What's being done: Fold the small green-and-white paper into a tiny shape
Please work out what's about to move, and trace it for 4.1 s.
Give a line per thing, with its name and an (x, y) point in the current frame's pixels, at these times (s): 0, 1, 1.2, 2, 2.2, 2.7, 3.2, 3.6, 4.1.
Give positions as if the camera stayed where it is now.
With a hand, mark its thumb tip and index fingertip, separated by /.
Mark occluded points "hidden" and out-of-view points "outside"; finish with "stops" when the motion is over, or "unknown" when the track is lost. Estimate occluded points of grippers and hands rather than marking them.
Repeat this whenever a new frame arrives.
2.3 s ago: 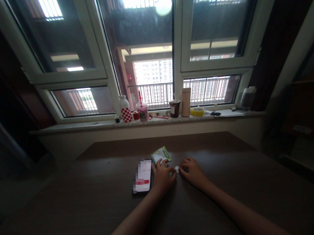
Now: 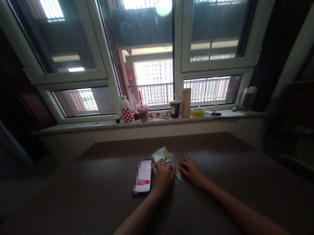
left hand: (173, 170)/(173, 170) (174, 170)/(174, 170) (174, 170)/(175, 170) (177, 173)/(177, 171) (176, 173)/(176, 171) (175, 173)/(175, 172) (175, 173)/(174, 175) (174, 172)/(174, 167) (179, 176)/(179, 168)

